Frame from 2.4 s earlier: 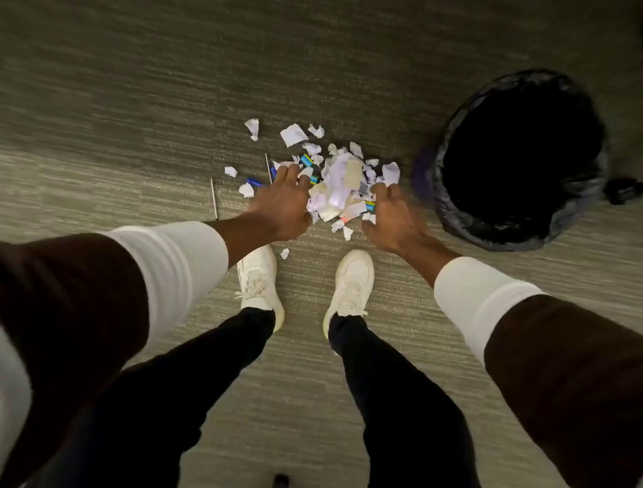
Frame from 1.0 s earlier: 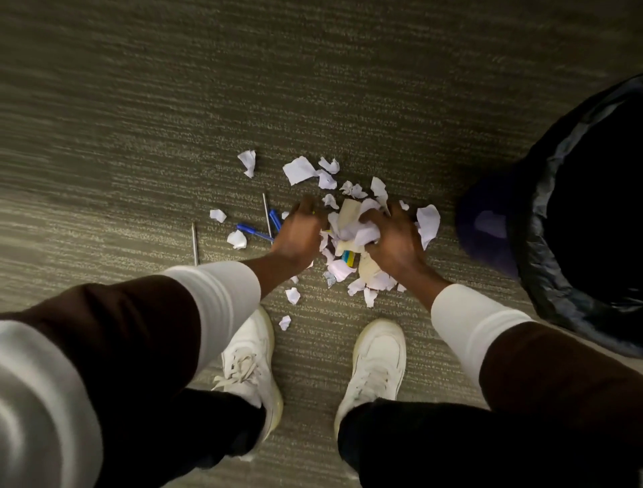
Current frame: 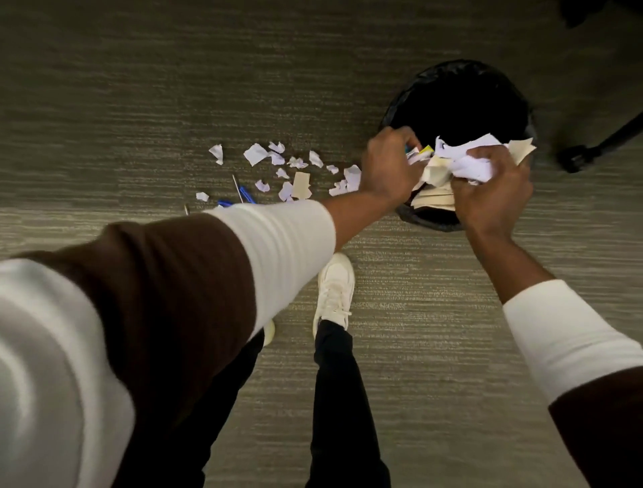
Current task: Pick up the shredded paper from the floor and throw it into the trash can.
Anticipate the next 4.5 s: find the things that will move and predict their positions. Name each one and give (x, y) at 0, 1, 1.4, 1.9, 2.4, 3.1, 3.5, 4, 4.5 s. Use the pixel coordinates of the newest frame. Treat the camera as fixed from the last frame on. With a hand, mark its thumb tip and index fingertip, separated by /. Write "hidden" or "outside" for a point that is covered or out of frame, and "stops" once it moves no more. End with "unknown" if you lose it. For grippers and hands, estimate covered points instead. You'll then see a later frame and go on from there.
shredded paper scraps: (464, 166) (304, 193) (304, 193) (312, 208) (303, 213) (310, 224) (345, 209) (449, 171) (284, 166)
left hand: (417, 159)/(412, 151) (304, 231)/(296, 206) (293, 229)/(297, 179) (291, 222)/(303, 194) (285, 217)/(298, 201) (278, 223)/(291, 206) (309, 211)/(316, 188) (430, 164)/(429, 132) (423, 151)/(420, 154)
right hand: (460, 177)/(470, 155) (326, 216)/(333, 189) (313, 206)/(336, 170) (302, 229)/(322, 191) (306, 239)/(306, 215) (319, 229)/(314, 226) (346, 215)/(342, 208) (448, 172)/(452, 162) (445, 174)/(454, 151)

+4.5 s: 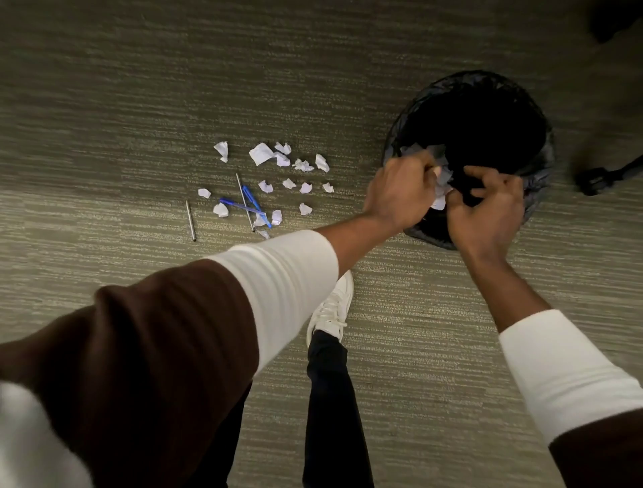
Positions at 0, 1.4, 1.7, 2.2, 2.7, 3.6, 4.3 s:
shredded paper scraps: (286, 171) (289, 173) (289, 190) (293, 207) (308, 211) (447, 192) (298, 246)
left hand: (433, 167)/(430, 169) (271, 180)/(291, 156) (265, 190)/(277, 178) (270, 201)/(283, 193) (274, 205)/(284, 204) (429, 173)/(456, 145) (278, 203)/(285, 205)
right hand: (454, 192)/(466, 169) (301, 223)/(290, 175) (307, 204)/(292, 192) (312, 211)/(304, 202) (325, 215)/(322, 200) (470, 209)/(496, 192) (324, 267)/(342, 236)

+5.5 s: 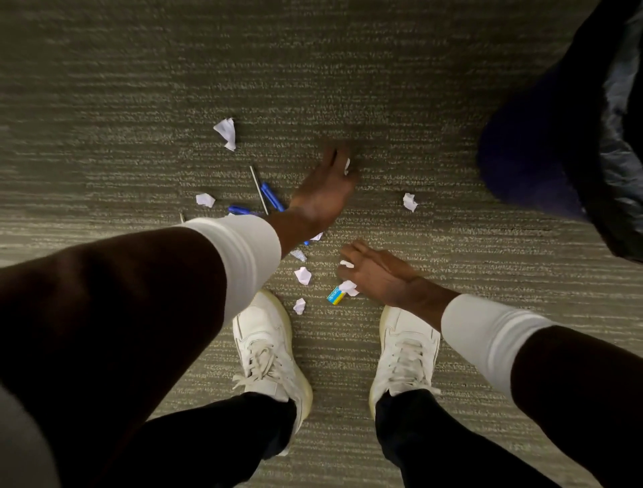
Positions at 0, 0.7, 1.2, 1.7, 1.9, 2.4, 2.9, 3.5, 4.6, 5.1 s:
shredded paper scraps: (348, 280) (393, 248) (592, 181) outside (268, 240) (268, 240) (268, 240) (309, 227) (448, 250) outside
small blue and yellow wrapper: (337, 296) (337, 296) (337, 296) (337, 296) (337, 296) (337, 296) (333, 288) hidden (400, 278) hidden
left hand: (355, 183)/(358, 168) (374, 210)/(376, 204) outside outside (615, 207)/(621, 194) (334, 318)/(282, 304) (337, 283)/(293, 277) (306, 301)/(310, 277) (406, 278)/(403, 282) outside
right hand: (352, 277)/(339, 270) (423, 267)/(418, 253) outside outside outside (398, 254)/(402, 221) (384, 227)/(392, 210) (296, 232)/(304, 222) (489, 278)/(484, 259) outside

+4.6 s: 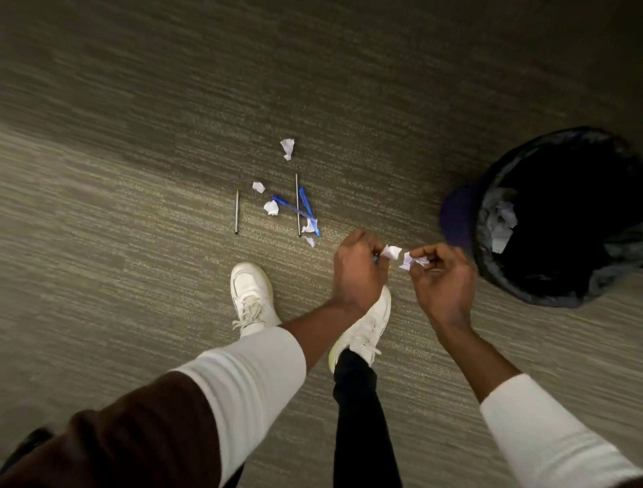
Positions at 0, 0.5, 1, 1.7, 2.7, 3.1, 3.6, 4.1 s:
shredded paper scraps: (404, 258) (538, 225) (270, 210) (270, 210) (286, 153) (327, 238) (370, 235) (528, 244)
left hand: (380, 258)/(379, 258) (548, 216)/(537, 207) (436, 244)/(421, 255) (276, 220)/(253, 187) (287, 170)/(287, 165) (287, 170)/(290, 168) (348, 224)/(353, 220) (507, 237)/(514, 231)
right hand: (415, 265)/(414, 256) (560, 254)/(564, 231) (451, 265)/(444, 255) (310, 251)/(302, 229) (323, 247)/(312, 244) (336, 240)/(324, 236) (394, 266)/(383, 257) (533, 276)/(528, 260)

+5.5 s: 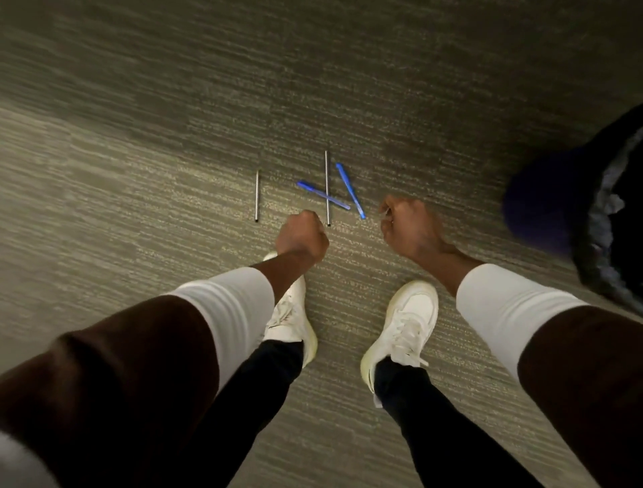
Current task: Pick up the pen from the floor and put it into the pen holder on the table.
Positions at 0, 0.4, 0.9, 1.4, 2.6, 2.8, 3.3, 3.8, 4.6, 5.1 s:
blue pen: (351, 191) (351, 191) (336, 181) (322, 186) (355, 218) (360, 227) (373, 241) (371, 247) (450, 255) outside
blue pen: (323, 195) (323, 195) (323, 195) (306, 189) (347, 207) (352, 217) (364, 231) (362, 235) (448, 241) outside
long striped pencil: (328, 188) (328, 188) (326, 179) (319, 181) (272, 185) (274, 196) (296, 197) (298, 189) (360, 157) (567, 22)
short striped pencil: (257, 196) (257, 196) (257, 196) (257, 196) (257, 196) (270, 208) (285, 203) (290, 203) (357, 181) (638, 49)
left hand: (318, 229)/(319, 230) (328, 210)/(316, 210) (322, 207)/(315, 209) (313, 210)/(306, 212) (261, 206)/(252, 200) (267, 216)/(262, 208) (282, 217)/(276, 210) (289, 212)/(282, 206) (344, 209)/(361, 223) (512, 152)/(546, 189)
right hand: (387, 222)/(381, 211) (346, 197)/(351, 179) (334, 197)/(339, 189) (312, 204)/(321, 195) (345, 228)/(353, 225) (351, 239)/(360, 236) (361, 252)/(371, 250) (361, 256)/(368, 255) (427, 277)/(462, 274) outside

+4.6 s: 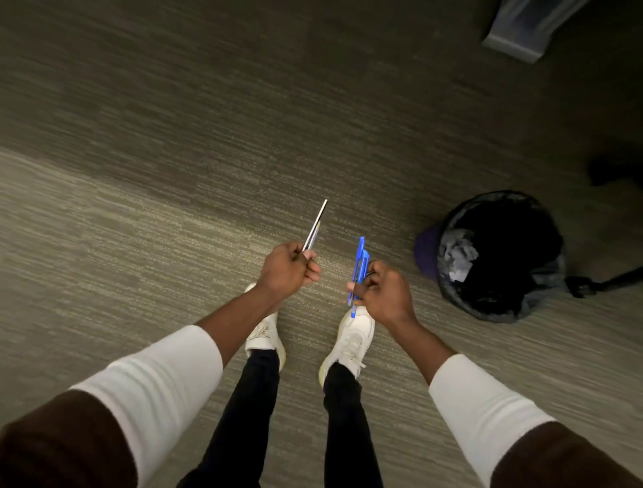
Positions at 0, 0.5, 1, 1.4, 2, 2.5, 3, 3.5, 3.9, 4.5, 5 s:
blue pen: (361, 277) (422, 269) (562, 259) outside outside hidden hidden hidden hidden hidden hidden
blue pen: (357, 269) (414, 257) (553, 250) outside outside hidden hidden hidden hidden hidden hidden
long striped pencil: (314, 227) (368, 203) (485, 173) outside hidden hidden hidden hidden hidden hidden hidden
short striped pencil: (312, 239) (395, 216) outside hidden hidden hidden hidden hidden hidden hidden hidden
left hand: (306, 252)/(314, 259) (350, 237)/(360, 247) (454, 234)/(465, 248) (629, 261)/(598, 288) unknown
right hand: (347, 286)/(361, 284) (403, 281)/(420, 275) (524, 277)/(542, 270) outside outside unknown

